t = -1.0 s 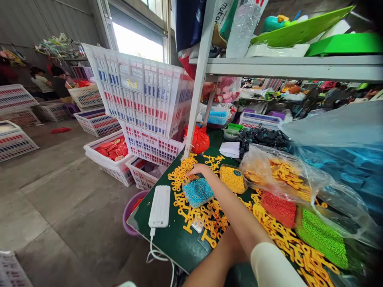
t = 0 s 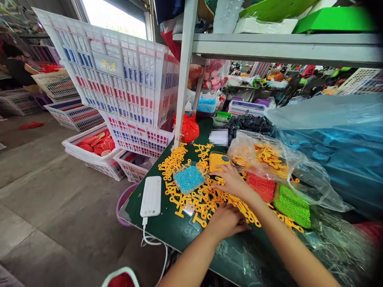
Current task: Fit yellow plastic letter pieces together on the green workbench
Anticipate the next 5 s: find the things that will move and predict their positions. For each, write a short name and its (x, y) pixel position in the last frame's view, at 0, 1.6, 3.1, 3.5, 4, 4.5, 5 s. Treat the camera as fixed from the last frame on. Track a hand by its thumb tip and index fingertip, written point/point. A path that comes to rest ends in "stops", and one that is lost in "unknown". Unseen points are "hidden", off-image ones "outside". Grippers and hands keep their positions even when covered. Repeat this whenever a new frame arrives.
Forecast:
yellow square plastic piece with ring handle: hidden (250, 208) (281, 282) outside (235, 245) (235, 249) (233, 245)
right hand: (212, 185)/(210, 175) (234, 202)/(229, 199) (269, 234)/(264, 231) (343, 260)/(324, 245) (239, 243)/(236, 241) (235, 254)/(241, 255) (239, 254)/(236, 251)

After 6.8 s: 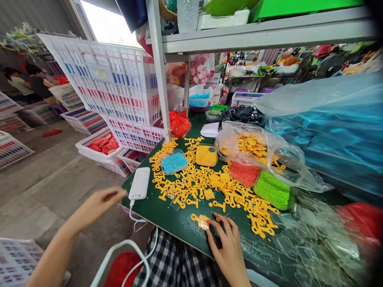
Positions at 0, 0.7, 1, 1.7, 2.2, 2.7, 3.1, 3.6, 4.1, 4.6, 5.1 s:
left hand: (136, 182)/(136, 185) (171, 167)/(172, 166) (170, 158)/(170, 159) (209, 239)/(215, 239) (207, 216)/(207, 217) (203, 211)/(208, 213) (173, 154)/(173, 156) (170, 167)/(168, 167) (172, 166)/(169, 169) (202, 205)/(200, 206) (208, 215)/(206, 218)

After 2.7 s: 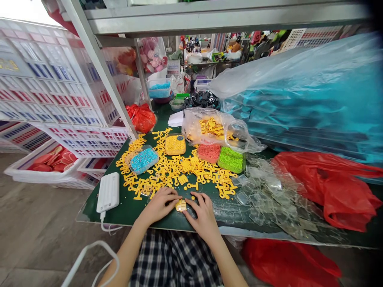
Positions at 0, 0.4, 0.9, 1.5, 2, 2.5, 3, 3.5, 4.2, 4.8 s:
left hand: (177, 198)/(182, 198) (137, 153)/(139, 155) (140, 166)/(138, 168) (142, 165)/(140, 169) (175, 193)/(173, 194) (183, 200)/(182, 203) (181, 202)/(181, 202) (142, 155)/(139, 155) (182, 142)/(180, 141) (183, 141)/(181, 143)

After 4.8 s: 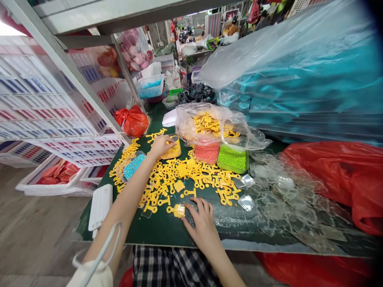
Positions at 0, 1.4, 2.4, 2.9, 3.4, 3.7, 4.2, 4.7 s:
yellow square plastic piece with ring handle: (178, 210) (178, 201) stops
left hand: (176, 144)/(175, 145) (179, 199)/(182, 195) (178, 197)/(181, 190) (176, 192)/(178, 192) (181, 189)/(181, 191) (181, 188)/(180, 190) (193, 193)/(193, 192) (200, 194)/(199, 193)
right hand: (184, 214)/(184, 206) (179, 206)/(179, 198) (180, 205)/(181, 199) (188, 204)/(186, 195) (193, 200)/(191, 199) (192, 202)/(190, 201) (196, 201)/(193, 202) (206, 191)/(207, 193)

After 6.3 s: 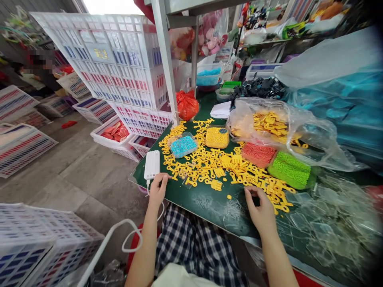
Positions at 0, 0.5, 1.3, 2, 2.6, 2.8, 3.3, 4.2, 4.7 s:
left hand: (167, 175)/(172, 178) (198, 179)/(200, 185) (216, 183)/(220, 179) (217, 182)/(219, 177) (212, 179)/(215, 176) (213, 180)/(215, 177) (221, 168)/(225, 169) (253, 148)/(250, 145) (256, 148)/(253, 149)
right hand: (246, 191)/(245, 191) (232, 191)/(230, 191) (220, 182)/(218, 183) (289, 165)/(294, 164) (290, 168)/(294, 165) (292, 169)/(295, 167) (293, 166)/(293, 168) (290, 164)/(290, 166) (290, 176)/(285, 176)

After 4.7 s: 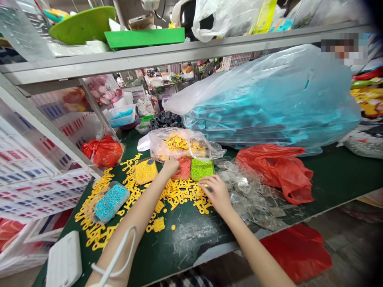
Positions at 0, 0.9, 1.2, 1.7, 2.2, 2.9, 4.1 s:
left hand: (179, 169)/(178, 170) (156, 223)/(158, 223) (158, 225)/(161, 224) (156, 224)/(158, 223) (158, 227)/(160, 226) stops
right hand: (199, 183)/(198, 184) (161, 228)/(161, 228) (161, 227)/(160, 227) (160, 228)/(158, 226) (161, 226)/(158, 226) (166, 220)/(164, 220) (167, 218)/(166, 218)

